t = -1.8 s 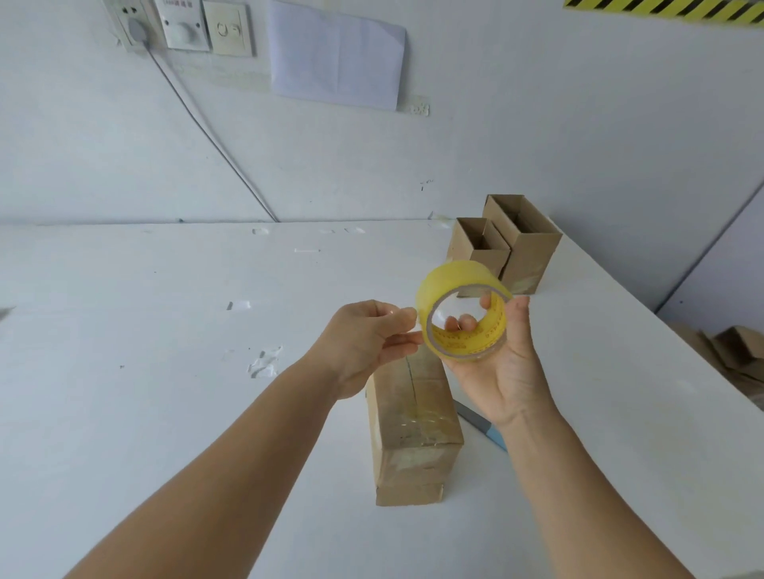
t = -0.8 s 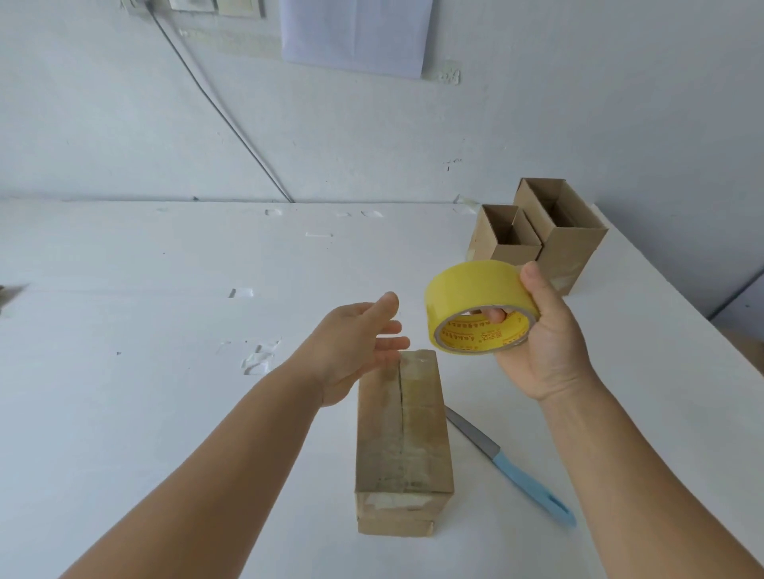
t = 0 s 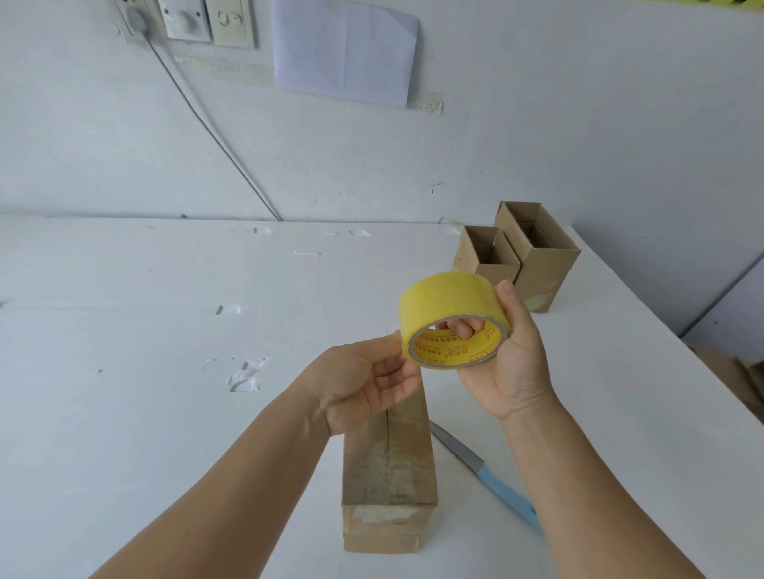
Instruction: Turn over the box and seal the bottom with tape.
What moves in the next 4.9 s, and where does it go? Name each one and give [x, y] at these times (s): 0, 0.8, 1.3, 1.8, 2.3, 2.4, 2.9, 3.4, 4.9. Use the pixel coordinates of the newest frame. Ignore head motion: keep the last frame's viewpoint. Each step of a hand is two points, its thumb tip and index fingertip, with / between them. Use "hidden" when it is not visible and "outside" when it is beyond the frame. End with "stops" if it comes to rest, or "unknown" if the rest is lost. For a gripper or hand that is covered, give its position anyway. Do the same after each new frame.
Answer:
yellow tape roll: [454, 320] [478, 354] [477, 380] [472, 392] [453, 408] [447, 415] [445, 417] [440, 429] [480, 397]
left hand: [410, 344]/[418, 350] [330, 325]/[326, 347] [323, 346]/[321, 365] [315, 357]/[312, 374] [328, 381]/[327, 401] [344, 387]/[342, 412] [363, 375]/[377, 364] [439, 399]/[432, 362] [456, 390]/[466, 390]
right hand: [498, 280]/[475, 311] [487, 310]/[489, 334] [460, 339]/[465, 353] [449, 353]/[454, 363] [435, 373]/[437, 388] [428, 380]/[426, 393] [426, 380]/[426, 391] [427, 382]/[424, 393] [461, 408]/[504, 353]

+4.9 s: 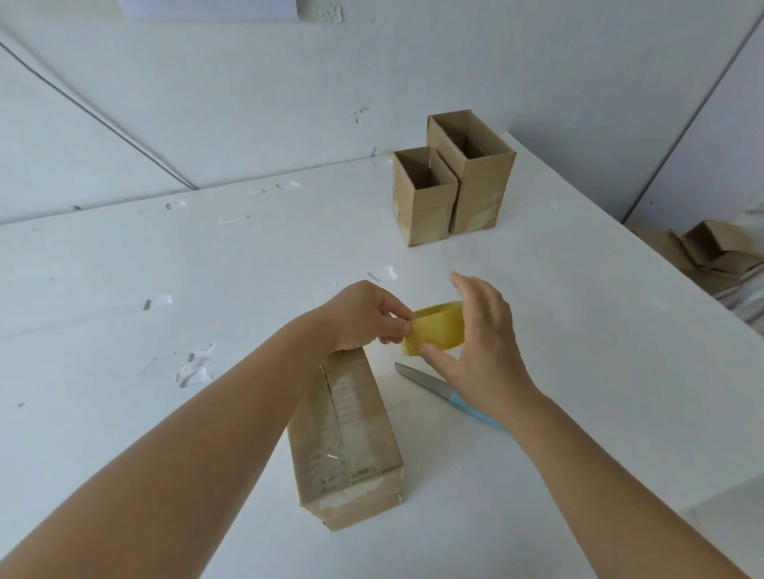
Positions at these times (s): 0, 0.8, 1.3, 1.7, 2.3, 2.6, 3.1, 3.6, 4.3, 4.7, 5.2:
yellow tape roll: [434, 328] [432, 323] [436, 320] [448, 301] [439, 302] [436, 301] [405, 254] [318, 277] [344, 309] [365, 356] [374, 364]
knife with blue handle: [456, 399] [451, 398] [447, 397] [407, 402] [456, 443] stops
left hand: [410, 327]/[419, 325] [410, 321]/[413, 317] [410, 320]/[418, 318] [415, 314]/[421, 310] [408, 324]/[411, 310] [408, 323]/[407, 310] [387, 281]/[390, 273] [306, 312]/[308, 299] [296, 319]/[312, 308] [329, 375]/[318, 394] [319, 405]/[308, 429]
right hand: [418, 344]/[452, 278] [454, 385]/[436, 366] [452, 385]/[415, 340] [428, 396]/[377, 367] [387, 364]/[390, 358] [364, 341]/[362, 351] [367, 350]/[369, 370] [355, 349]/[368, 361] [371, 280]/[381, 260] [384, 349]/[368, 289] [390, 296]/[374, 314]

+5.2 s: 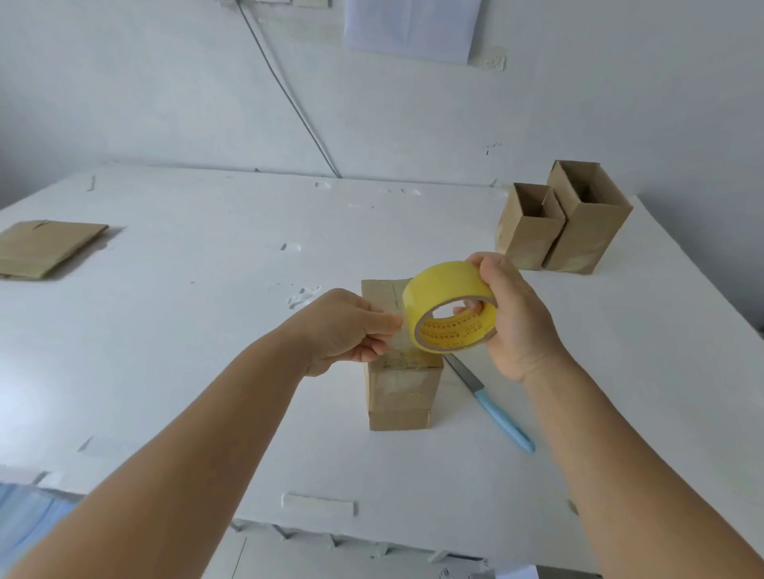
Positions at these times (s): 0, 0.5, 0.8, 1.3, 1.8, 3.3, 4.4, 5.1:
yellow tape roll: [450, 307] [480, 342] [473, 349] [467, 362] [467, 364] [484, 374] [496, 362] [512, 341]
left hand: [399, 325]/[389, 333] [360, 339]/[356, 346] [354, 343]/[352, 342] [357, 353]/[354, 354] [362, 360]/[343, 356] [452, 363]/[452, 336] [488, 352]/[496, 353] [485, 341]/[497, 343]
right hand: [478, 262]/[463, 269] [460, 313]/[461, 318] [453, 320]/[454, 323] [451, 332]/[451, 336] [447, 334]/[449, 338] [471, 351]/[467, 351] [513, 329]/[507, 331] [522, 379]/[544, 353]

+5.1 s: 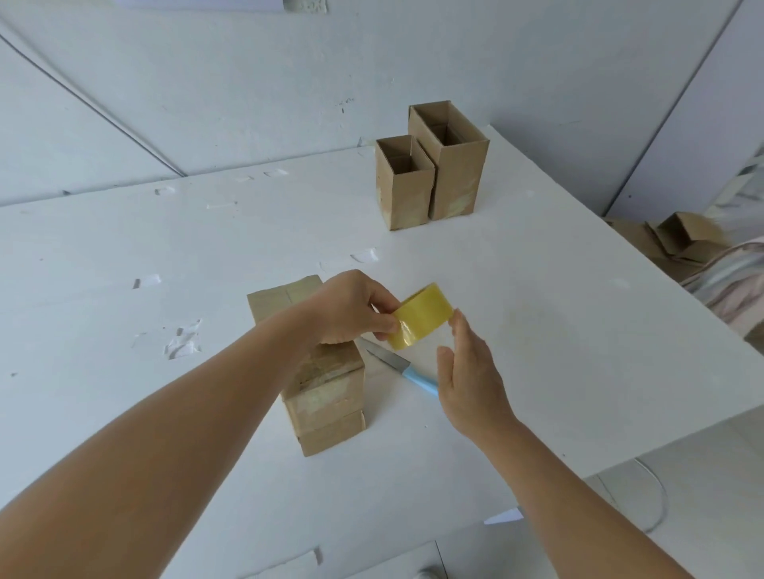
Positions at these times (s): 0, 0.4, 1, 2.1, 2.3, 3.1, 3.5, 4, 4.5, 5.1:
yellow tape roll: [420, 315] [424, 313] [429, 310] [425, 297] [417, 297] [425, 295] [408, 293] [410, 302] [363, 266] [360, 269]
knife with blue handle: [412, 374] [409, 383] [447, 407] [397, 392] [382, 367] [410, 397] stops
left hand: [395, 325]/[406, 323] [396, 322]/[407, 320] [404, 321]/[411, 317] [396, 321]/[407, 317] [389, 318]/[403, 313] [400, 315]/[408, 307] [383, 314]/[391, 309] [385, 338]/[383, 319] [376, 297]/[370, 282] [373, 295]/[365, 282]
right hand: [441, 347]/[453, 312] [434, 393]/[408, 367] [460, 398]/[428, 362] [435, 389]/[400, 366] [425, 390]/[392, 349] [370, 322]/[364, 346] [359, 335]/[357, 350] [350, 334]/[345, 325] [354, 335]/[351, 359] [349, 342]/[345, 360]

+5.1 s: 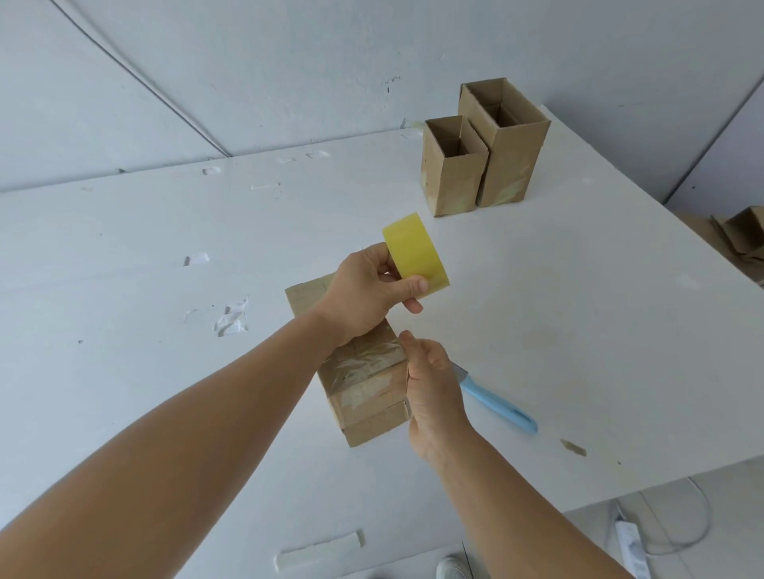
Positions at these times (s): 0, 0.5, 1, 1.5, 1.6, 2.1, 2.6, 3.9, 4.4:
yellow tape roll: [415, 255] [412, 253] [422, 271] [429, 268] [428, 267] [414, 284] [414, 293] [411, 294] [415, 301]
taped cardboard box: [358, 365] [358, 365] [358, 365] [358, 365] [358, 365] [347, 370] [340, 371] [323, 373] [323, 373]
left hand: [428, 283]/[420, 269] [424, 283]/[418, 266] [426, 266]/[415, 277] [424, 277]/[424, 272] [413, 266]/[419, 274] [391, 339]/[386, 307] [389, 368]/[388, 317] [399, 303]/[387, 279] [405, 305]/[396, 283]
right hand: [400, 330]/[393, 347] [408, 372]/[380, 389] [443, 297]/[439, 262] [438, 281]/[432, 274] [437, 281]/[430, 275] [421, 293]/[416, 295] [424, 300]/[416, 301] [425, 303]/[420, 316] [430, 311]/[413, 316]

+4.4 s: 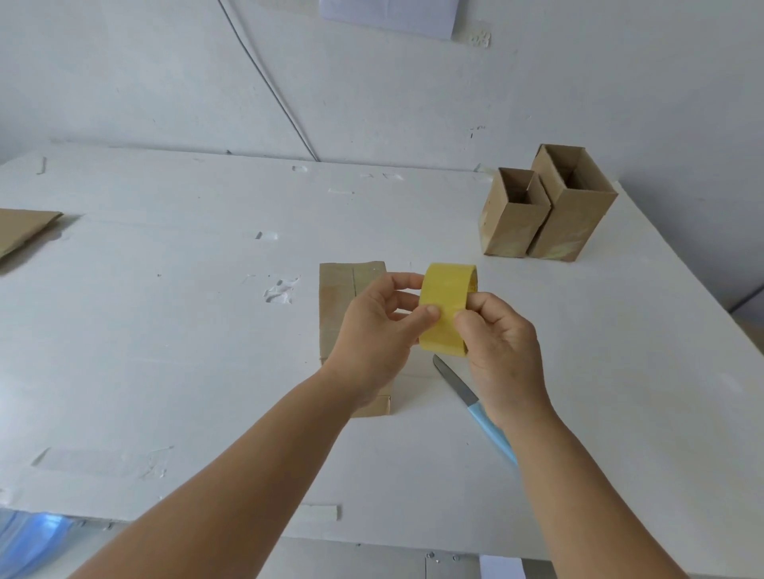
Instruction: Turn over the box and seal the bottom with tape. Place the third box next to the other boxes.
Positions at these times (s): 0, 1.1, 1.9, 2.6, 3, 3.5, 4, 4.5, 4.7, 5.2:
yellow tape roll: [446, 308] [450, 315] [511, 380] stops
taped cardboard box: [352, 338] [352, 338] [352, 338] [353, 341] [348, 332] [341, 280] [323, 208] [427, 193] [453, 199] [466, 194]
left hand: [437, 307]/[434, 286] [439, 319]/[437, 285] [362, 335]/[368, 313] [362, 342]/[349, 311] [341, 331]/[327, 301] [346, 256]/[336, 228] [351, 261]/[342, 228] [398, 242]/[403, 205] [421, 243]/[429, 221] [436, 233]/[443, 232]
right hand: [457, 316]/[441, 319] [462, 318]/[459, 336] [393, 323]/[402, 297] [369, 351]/[380, 325] [380, 316]/[384, 296] [364, 246]/[385, 233] [365, 249]/[390, 217] [449, 243]/[457, 206] [473, 249]/[479, 218] [470, 255]/[484, 228]

